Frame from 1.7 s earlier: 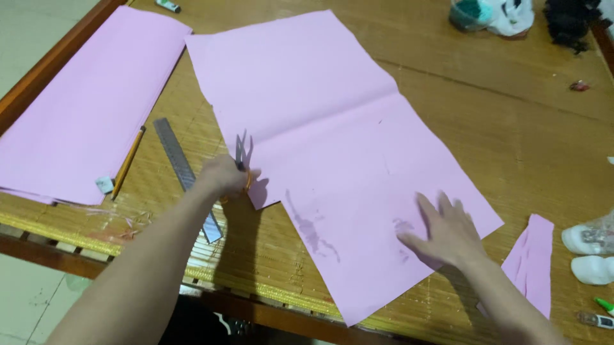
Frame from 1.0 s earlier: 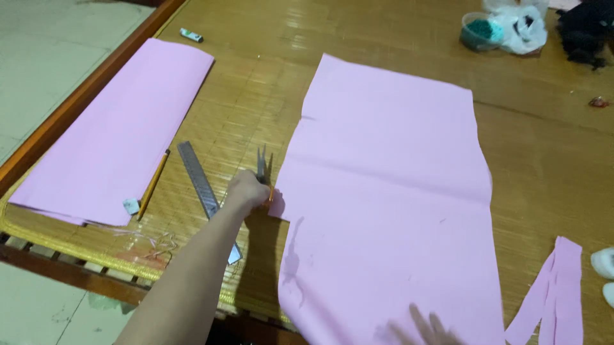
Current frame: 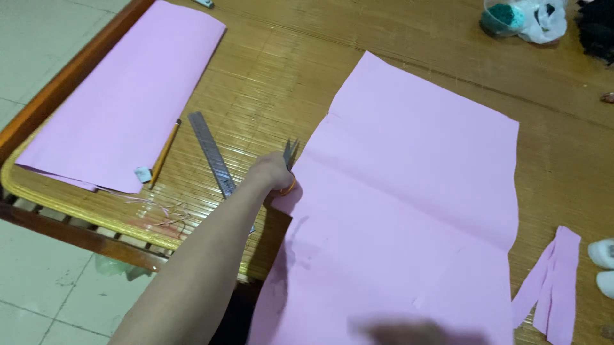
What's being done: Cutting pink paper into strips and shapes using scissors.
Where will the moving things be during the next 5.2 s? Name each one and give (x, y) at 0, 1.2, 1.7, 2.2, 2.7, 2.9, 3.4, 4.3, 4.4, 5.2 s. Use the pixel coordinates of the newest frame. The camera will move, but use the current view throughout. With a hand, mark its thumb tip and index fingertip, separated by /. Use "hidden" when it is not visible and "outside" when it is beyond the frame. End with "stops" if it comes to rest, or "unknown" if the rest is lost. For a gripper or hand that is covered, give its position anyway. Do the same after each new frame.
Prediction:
orange-handled scissors: (288, 167) (279, 171) (292, 174) (319, 163) (319, 171) (331, 189) (318, 196) (291, 217) (294, 220) (304, 219)
large notched pink paper sheet: (403, 211) (390, 213) (404, 201) (422, 204) (417, 191) (414, 181) (376, 199) (379, 169) (382, 165) (384, 173)
left hand: (290, 186)/(286, 178) (282, 189)/(267, 183) (307, 194)/(292, 186) (328, 177)/(321, 165) (322, 197)/(321, 182) (332, 217)/(330, 198) (329, 213)/(329, 193) (277, 225)/(288, 208) (275, 228)/(287, 212) (290, 235)/(301, 214)
right hand: (365, 336)/(360, 304) (444, 246)/(474, 218) (449, 225)/(468, 193) (415, 248)/(431, 213) (436, 272)/(435, 220) (448, 229)/(461, 191) (410, 254)/(410, 207) (366, 268)/(369, 221) (341, 266)/(347, 218) (377, 273)/(348, 225)

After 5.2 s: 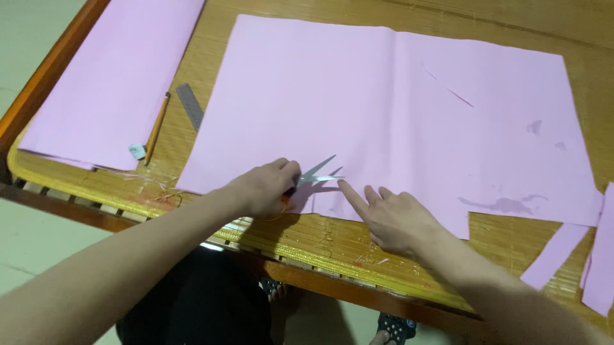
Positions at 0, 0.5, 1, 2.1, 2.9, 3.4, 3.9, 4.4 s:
orange-handled scissors: (299, 180) (309, 171) (355, 149) (345, 169) (343, 164) (368, 220) (412, 205) (433, 213)
large notched pink paper sheet: (384, 125) (383, 100) (384, 90) (375, 99) (395, 126) (352, 138) (352, 143) (359, 135)
left hand: (285, 198)/(296, 176) (299, 197)/(303, 172) (335, 163)/(345, 149) (323, 172)/(342, 164) (342, 192)/(342, 172) (365, 244)/(360, 223) (439, 238)/(418, 215) (458, 221)/(446, 207)
right hand: (377, 231)/(346, 184) (383, 189)/(378, 180) (427, 171)/(416, 153) (482, 190)/(469, 176) (497, 206)/(517, 191) (450, 177)/(472, 159) (457, 217)/(478, 195) (456, 212)/(476, 190)

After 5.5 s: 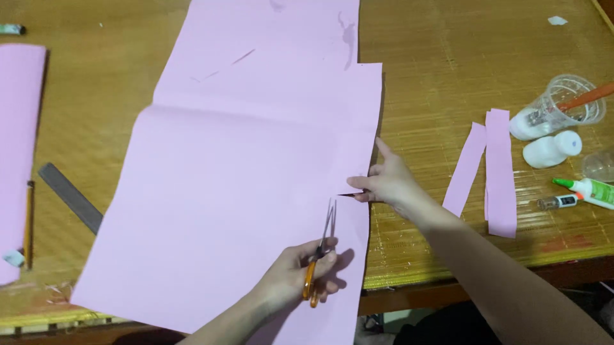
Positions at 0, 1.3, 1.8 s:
orange-handled scissors: (320, 251) (269, 203) (197, 153)
large notched pink paper sheet: (245, 144) (236, 148) (282, 127)
left hand: (336, 255)/(338, 243) (263, 237)/(260, 198) (199, 172)/(193, 158)
right hand: (349, 179)/(378, 138) (377, 165)/(382, 128) (351, 183)/(343, 157)

